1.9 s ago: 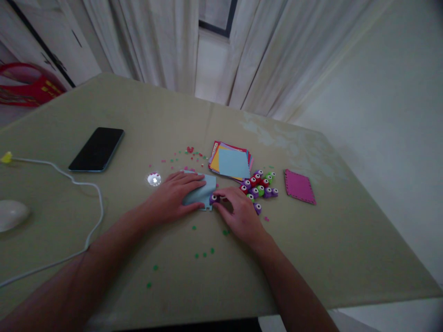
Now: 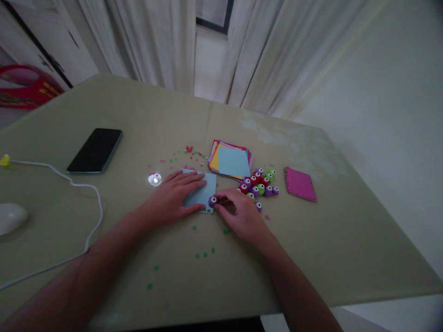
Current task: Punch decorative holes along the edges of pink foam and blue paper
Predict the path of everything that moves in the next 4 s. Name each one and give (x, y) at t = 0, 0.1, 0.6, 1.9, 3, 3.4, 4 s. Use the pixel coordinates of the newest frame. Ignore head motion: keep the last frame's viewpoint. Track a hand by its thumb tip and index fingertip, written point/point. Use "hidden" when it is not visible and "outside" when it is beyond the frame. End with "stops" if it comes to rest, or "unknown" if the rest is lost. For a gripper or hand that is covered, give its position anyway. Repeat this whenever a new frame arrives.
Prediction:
purple craft punch: (213, 200) (213, 200) (213, 201) (213, 201) (213, 202) (218, 198) (231, 192)
right hand: (216, 204)/(212, 199) (216, 204)/(212, 200) (216, 205)/(213, 198) (214, 200)/(220, 197) (215, 197)/(213, 197) (215, 201)/(214, 196) (224, 192)/(226, 187)

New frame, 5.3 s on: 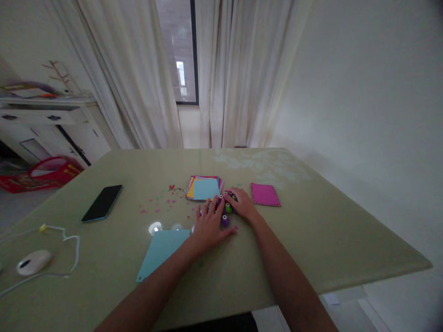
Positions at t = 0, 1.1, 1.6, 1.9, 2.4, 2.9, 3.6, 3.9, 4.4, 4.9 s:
light blue paper sheet: (162, 254) (169, 255) (156, 271) (156, 271) (173, 276) (188, 253) (194, 233) (194, 234) (196, 232) (207, 198)
bunch of colorful craft punches: (224, 206) (192, 213) (170, 206) (162, 206) (157, 208) (152, 204) stops
left hand: (234, 230)/(223, 199) (188, 223)/(191, 204) (169, 214)/(169, 200) (159, 210)/(159, 197) (162, 285)/(171, 262) (179, 260)/(185, 240) (197, 233)/(199, 211) (196, 231)/(199, 213) (184, 208)/(187, 199) (164, 295)/(157, 252)
right hand: (225, 194)/(224, 192) (194, 207)/(197, 201) (167, 200)/(173, 195) (168, 197)/(170, 194) (155, 225)/(162, 197) (151, 212)/(157, 189) (210, 201)/(209, 201) (201, 209)/(206, 205) (204, 232)/(206, 218) (213, 205)/(214, 200)

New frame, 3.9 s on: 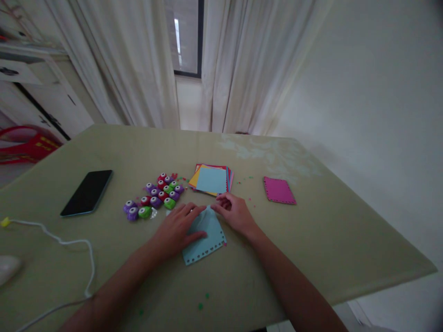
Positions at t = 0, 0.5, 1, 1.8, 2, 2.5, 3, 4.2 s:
light blue paper sheet: (204, 235) (207, 235) (226, 199) (268, 174) (270, 172) (276, 173) (280, 173) (259, 180)
left hand: (204, 231)/(207, 209) (194, 207)/(196, 195) (171, 305)/(162, 259) (215, 223)/(210, 209) (195, 239)/(186, 213) (266, 215)/(256, 193) (260, 249)/(263, 220) (214, 202)/(217, 191)
right hand: (211, 206)/(216, 201) (214, 231)/(215, 215) (231, 206)/(229, 199) (264, 178)/(268, 181) (265, 176)/(270, 180) (272, 178)/(275, 181) (274, 177)/(277, 180) (261, 182)/(259, 177)

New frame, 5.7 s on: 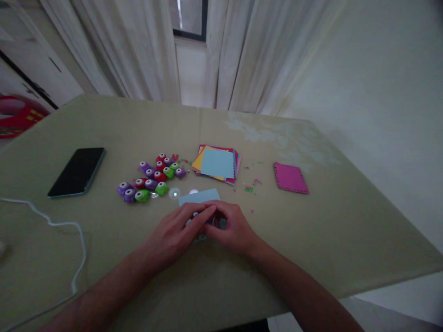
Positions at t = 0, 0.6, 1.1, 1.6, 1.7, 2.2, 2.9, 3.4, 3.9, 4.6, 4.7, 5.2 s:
purple craft punch: (196, 217) (207, 212) (212, 208) (232, 189) (231, 190) (230, 195) (226, 199) (224, 205) (220, 207) stops
left hand: (203, 224)/(218, 207) (201, 217)/(208, 207) (203, 218)/(205, 195) (202, 234)/(206, 198) (200, 225)/(206, 198) (200, 218)/(203, 195) (200, 218)/(203, 195) (201, 218)/(201, 193) (202, 222)/(205, 193) (200, 222)/(207, 200) stops
right hand: (199, 225)/(196, 210) (203, 222)/(201, 212) (210, 213)/(208, 207) (234, 186)/(228, 186) (234, 185)/(229, 187) (229, 188)/(227, 192) (224, 195)/(223, 195) (220, 207)/(224, 200) (217, 208)/(221, 201) (218, 208)/(219, 203) (218, 208)/(219, 204) (221, 210)/(219, 204)

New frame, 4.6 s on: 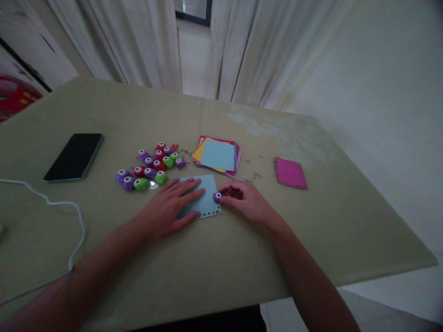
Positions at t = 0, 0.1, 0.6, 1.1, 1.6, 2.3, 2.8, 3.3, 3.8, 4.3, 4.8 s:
right hand: (217, 199)/(218, 195) (217, 199)/(218, 196) (220, 201)/(218, 196) (220, 201)/(218, 196) (220, 201)/(218, 196) (218, 195)/(223, 197) (216, 195)/(224, 194) (213, 198)/(223, 195) (210, 199)/(227, 195) stops

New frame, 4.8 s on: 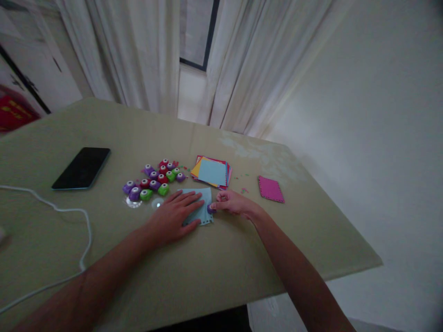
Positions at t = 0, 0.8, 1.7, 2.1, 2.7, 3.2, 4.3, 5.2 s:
purple craft punch: (211, 208) (232, 191) stops
green craft punch: (163, 190) (163, 190) (163, 188) (207, 190) (217, 203) (215, 203) (213, 202) (208, 203)
left hand: (198, 220)/(205, 202) (197, 220)/(204, 202) (193, 223)/(204, 205) (199, 226)/(204, 203) (194, 216)/(197, 196) stops
right hand: (205, 208)/(220, 204) (234, 192)/(235, 189) (155, 190)/(162, 181) (205, 196)/(202, 186) (218, 209)/(216, 199) (215, 208)/(215, 198) (214, 206)/(215, 199) (211, 204)/(209, 199)

